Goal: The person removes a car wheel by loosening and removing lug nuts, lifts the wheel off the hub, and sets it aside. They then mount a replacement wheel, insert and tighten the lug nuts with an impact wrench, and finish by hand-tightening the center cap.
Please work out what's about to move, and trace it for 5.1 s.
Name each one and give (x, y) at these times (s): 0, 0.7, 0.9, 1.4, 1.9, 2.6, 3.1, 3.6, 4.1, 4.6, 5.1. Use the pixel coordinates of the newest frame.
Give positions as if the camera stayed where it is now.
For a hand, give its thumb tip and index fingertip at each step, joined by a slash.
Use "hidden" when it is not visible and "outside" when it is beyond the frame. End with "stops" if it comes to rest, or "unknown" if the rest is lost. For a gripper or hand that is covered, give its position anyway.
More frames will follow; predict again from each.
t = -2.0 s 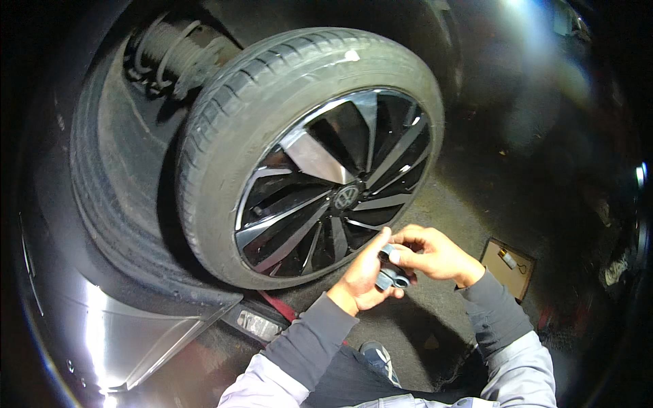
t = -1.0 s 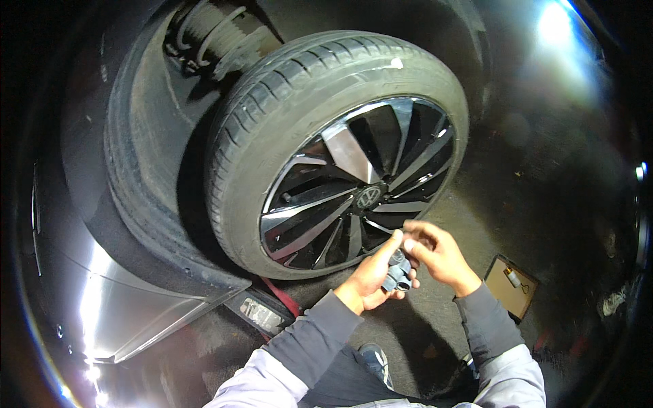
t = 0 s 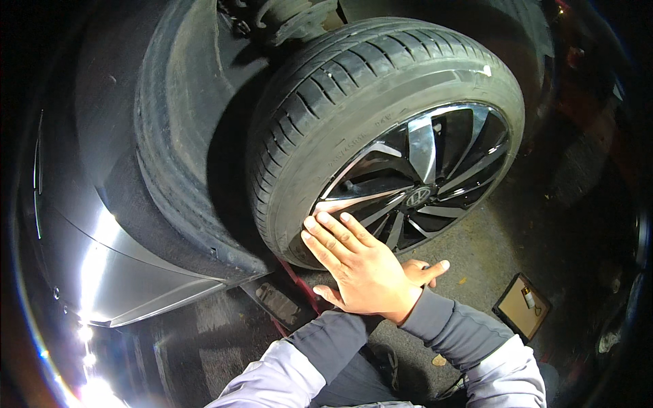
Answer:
handful of grey lug nut caps: hidden hidden hidden hidden hidden (420, 281) (416, 265) (410, 265) (394, 264) (400, 266) (410, 262)
grey lug nut cap: hidden hidden hidden hidden hidden hidden (431, 229) (432, 239) (437, 188) (440, 182) (444, 182)
left hand: (446, 264)/(429, 285) (455, 270)/(438, 288) (459, 269)/(441, 289) (459, 269)/(442, 286) (449, 270)/(440, 285) (430, 231)/(443, 262) (422, 224)/(434, 249) (422, 237)/(427, 255) (402, 235)/(409, 253) (411, 238)/(415, 257) (420, 238)/(422, 257)
right hand: (321, 290)/(312, 233) (332, 289)/(322, 245) (332, 292)/(318, 254) (334, 271)/(312, 231) (333, 273)/(316, 244) (424, 263)/(422, 248) (436, 236)/(437, 225) (434, 248)/(432, 231) (434, 197)/(444, 187) (434, 188)/(445, 181) (439, 189)/(449, 180)

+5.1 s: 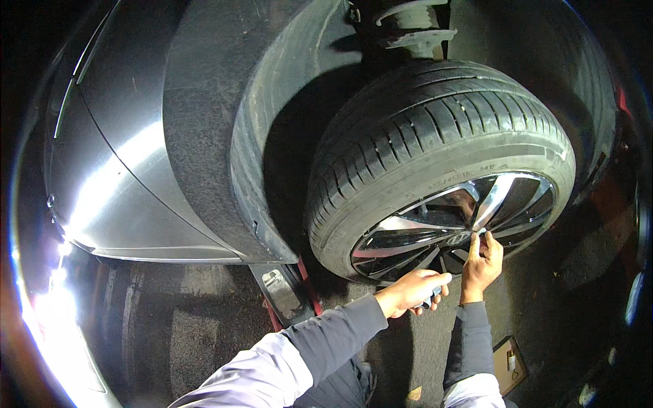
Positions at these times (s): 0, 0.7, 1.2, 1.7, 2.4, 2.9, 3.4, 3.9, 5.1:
handful of grey lug nut caps: (432, 296) (429, 295) (423, 296) (421, 298) (423, 291) (421, 286) (416, 286) (426, 292) (407, 298)
grey lug nut cap: hidden hidden hidden hidden (442, 270) (448, 244) (453, 230) hidden hidden
left hand: (449, 277)/(443, 295) (445, 277)/(441, 293) (440, 275)/(438, 292) (435, 278)/(436, 294) (438, 257)/(447, 276) (427, 245)/(443, 271) (422, 245)/(433, 274) (432, 250)/(442, 281) (421, 262)/(422, 287)
right hand: (475, 237)/(486, 232) (473, 237)/(484, 234) (470, 238)/(481, 236) (471, 232)/(486, 249) (444, 281)/(442, 264) (447, 251)/(450, 243) (449, 235)/(456, 233) (463, 232)/(462, 234) (471, 226)/(473, 242)

